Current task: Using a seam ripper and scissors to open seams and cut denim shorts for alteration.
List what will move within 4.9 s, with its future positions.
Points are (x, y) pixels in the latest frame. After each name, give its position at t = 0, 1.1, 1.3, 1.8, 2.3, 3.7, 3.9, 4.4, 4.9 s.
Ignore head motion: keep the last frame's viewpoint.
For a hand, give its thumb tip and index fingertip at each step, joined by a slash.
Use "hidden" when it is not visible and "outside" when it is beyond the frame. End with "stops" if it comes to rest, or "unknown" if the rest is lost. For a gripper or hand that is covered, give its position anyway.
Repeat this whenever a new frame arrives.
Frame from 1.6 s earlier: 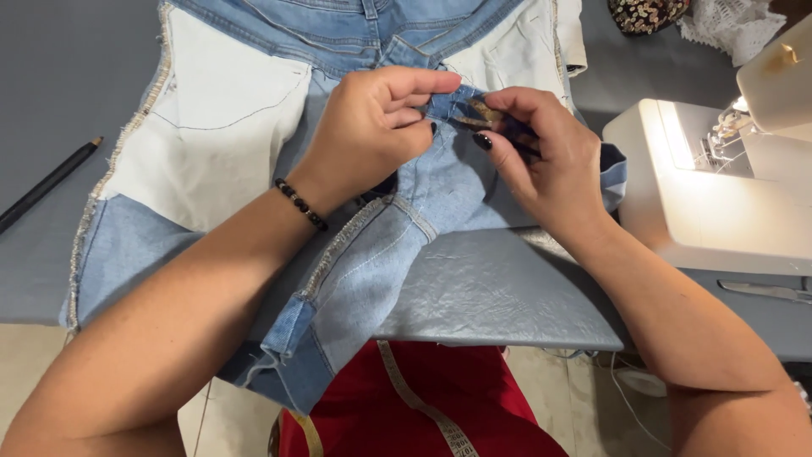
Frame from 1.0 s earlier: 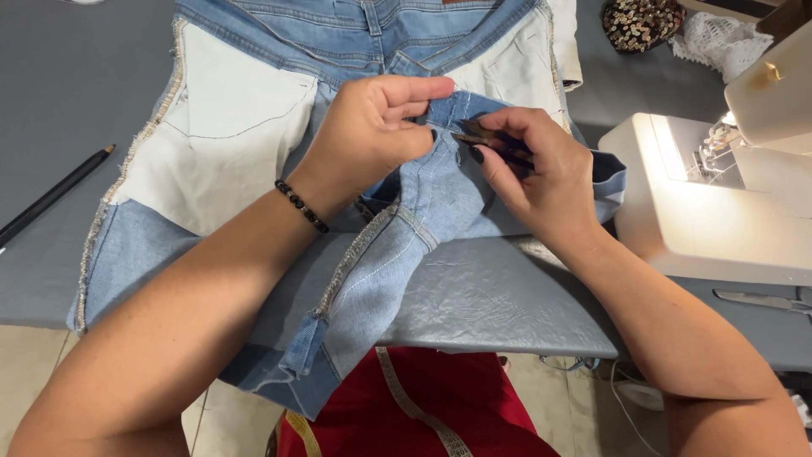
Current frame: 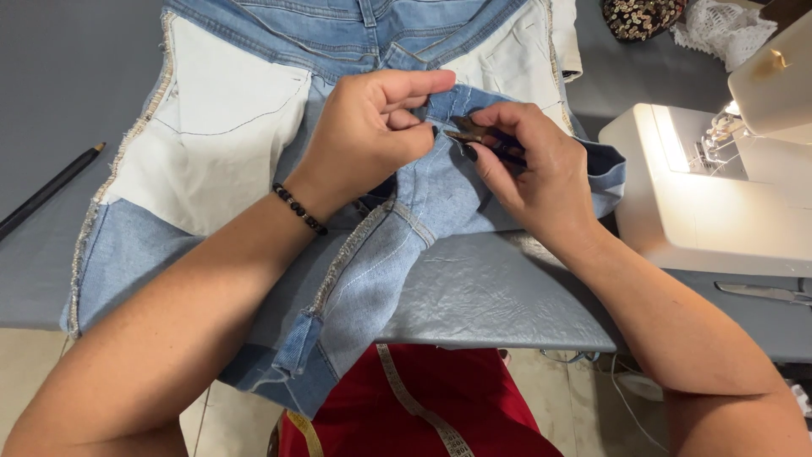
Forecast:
inside-out blue denim shorts: (403, 193) (403, 194) (403, 194) (405, 196) (407, 196) (431, 212) (429, 214) stops
dark blue thread snips: (487, 137) (489, 139) (489, 138) (489, 135) (476, 123) (504, 145) (502, 145) (502, 156) (502, 155)
left hand: (419, 131)/(455, 78) (420, 131)/(455, 76) (423, 132)/(456, 78) (428, 132)/(457, 75) (424, 140)/(461, 78) (450, 164)/(469, 123) (439, 157)/(471, 106) (439, 154)/(469, 115) (439, 156)/(468, 122)
right hand: (474, 147)/(484, 118) (475, 148)/(484, 119) (473, 146)/(483, 120) (475, 141)/(487, 113) (486, 122)/(476, 109) (492, 144)/(485, 146) (494, 146)/(488, 142) (489, 155)/(492, 155) (487, 153)/(490, 155)

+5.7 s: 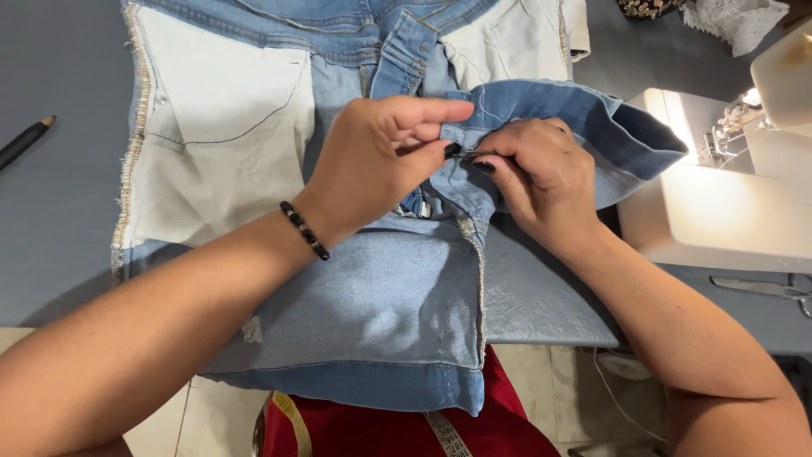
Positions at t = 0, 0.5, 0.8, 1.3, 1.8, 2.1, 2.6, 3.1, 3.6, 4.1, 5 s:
dark blue thread snips: (487, 157) (494, 150) (504, 143) (529, 134) (515, 141) (513, 142) (513, 143) (511, 143) (514, 152) (487, 141) (517, 138)
left hand: (444, 147)/(472, 110) (441, 140)/(470, 103) (443, 145)/(471, 107) (432, 132)/(455, 75) (426, 155)/(470, 108) (426, 152)/(473, 107) (426, 153)/(472, 107) (429, 160)/(479, 115) (430, 154)/(479, 113) (435, 161)/(481, 110) (429, 162)/(477, 96)
right hand: (483, 156)/(480, 156) (487, 148)/(487, 150) (488, 153)/(501, 125) (514, 134)/(519, 101) (499, 142)/(504, 135) (496, 142)/(501, 136) (495, 145)/(498, 134) (492, 143)/(498, 134) (492, 150)/(495, 138) (488, 145)/(486, 135) (505, 145)/(513, 119)

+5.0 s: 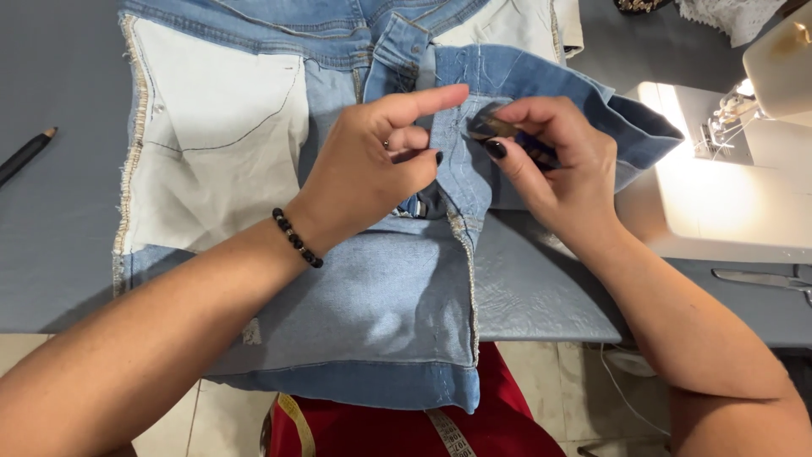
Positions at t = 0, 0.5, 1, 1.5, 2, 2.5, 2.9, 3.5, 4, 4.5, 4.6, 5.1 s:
dark blue thread snips: (509, 135) (507, 140) (504, 143) (507, 143) (506, 143) (514, 142) (508, 149) (506, 149) (509, 150) (523, 143) (514, 147) (506, 154)
right hand: (497, 142)/(504, 116) (490, 144)/(498, 122) (485, 147)/(494, 126) (491, 146)/(496, 127) (488, 146)/(495, 128) (496, 147)/(507, 127) (489, 155)/(495, 133) (483, 152)/(491, 133) (489, 156)/(494, 136) (501, 151)/(513, 125) (493, 151)/(499, 131) (483, 159)/(488, 139)

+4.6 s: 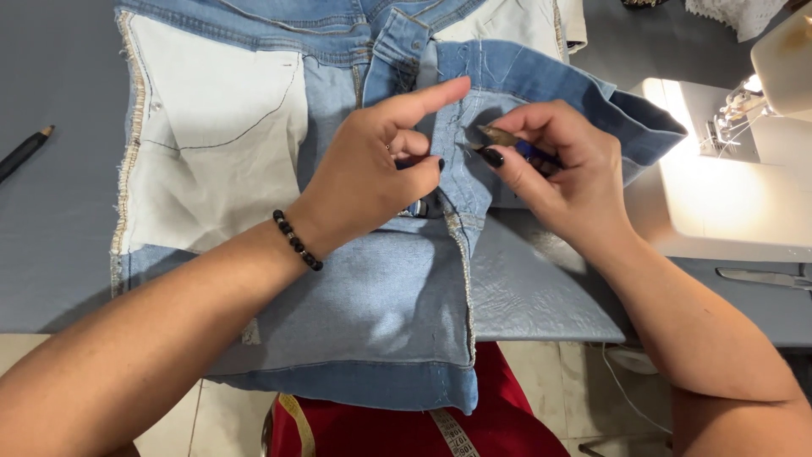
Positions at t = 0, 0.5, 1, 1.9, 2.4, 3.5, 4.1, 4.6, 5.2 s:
dark blue thread snips: (515, 146) (507, 153) (500, 161) (499, 157) (509, 144) (505, 148) (529, 147) (504, 148) (502, 146)
left hand: (427, 164)/(470, 80) (423, 167)/(467, 79) (427, 170)/(472, 86) (419, 171)/(473, 89) (426, 159)/(468, 116) (422, 168)/(476, 104) (425, 159)/(467, 94) (422, 158)/(464, 94) (423, 162)/(468, 100)
right hand: (494, 150)/(500, 129) (483, 158)/(489, 138) (479, 169)/(482, 147) (479, 165)/(482, 143) (488, 145)/(498, 130) (483, 148)/(491, 130) (504, 150)/(510, 125) (481, 153)/(488, 136) (480, 148)/(487, 132)

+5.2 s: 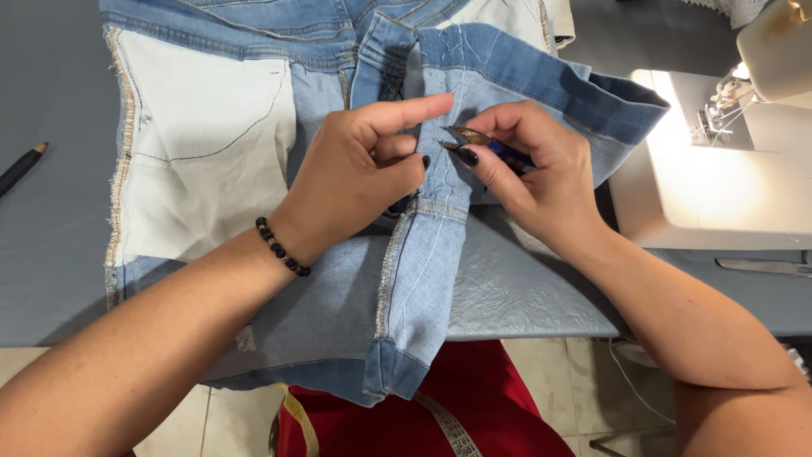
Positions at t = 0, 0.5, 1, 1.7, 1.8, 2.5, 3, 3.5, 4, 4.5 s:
dark blue thread snips: (490, 146) (525, 119) (493, 150) (490, 150) (489, 154) (501, 136) (504, 152) (488, 159) (485, 162) (525, 131)
left hand: (411, 164)/(453, 101) (406, 171)/(452, 103) (413, 164)/(450, 95) (411, 164)/(452, 99) (412, 164)/(450, 97) (411, 171)/(456, 103) (421, 166)/(453, 82) (413, 169)/(448, 85) (422, 177)/(454, 95) (423, 168)/(447, 83)
right hand: (468, 149)/(474, 132) (519, 109)/(526, 87) (472, 156)/(474, 138) (470, 156)/(472, 140) (468, 159)/(470, 144) (479, 138)/(486, 116) (481, 155)/(487, 137) (465, 165)/(470, 149) (461, 170)/(462, 148) (493, 145)/(515, 103)

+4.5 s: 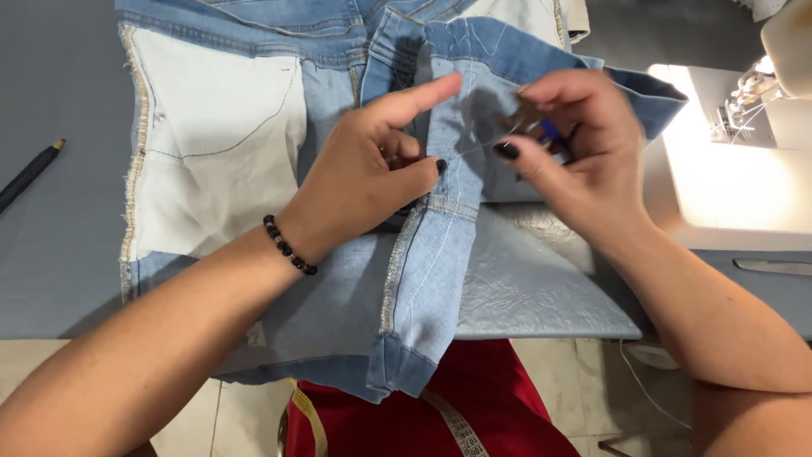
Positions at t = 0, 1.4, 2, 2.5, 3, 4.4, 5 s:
dark blue thread snips: (538, 127) (508, 150) (502, 161) (497, 161) (493, 163) (499, 175) (498, 172)
left hand: (434, 164)/(459, 78) (429, 174)/(474, 121) (427, 177)/(472, 121) (428, 181)/(474, 119) (423, 180)/(472, 115) (424, 193)/(471, 93) (423, 195)/(470, 96)
right hand: (505, 141)/(528, 98) (494, 150)/(485, 149) (482, 162)/(488, 169) (482, 162)/(484, 166) (472, 175)/(467, 145) (473, 182)/(478, 154) (473, 176)/(478, 148)

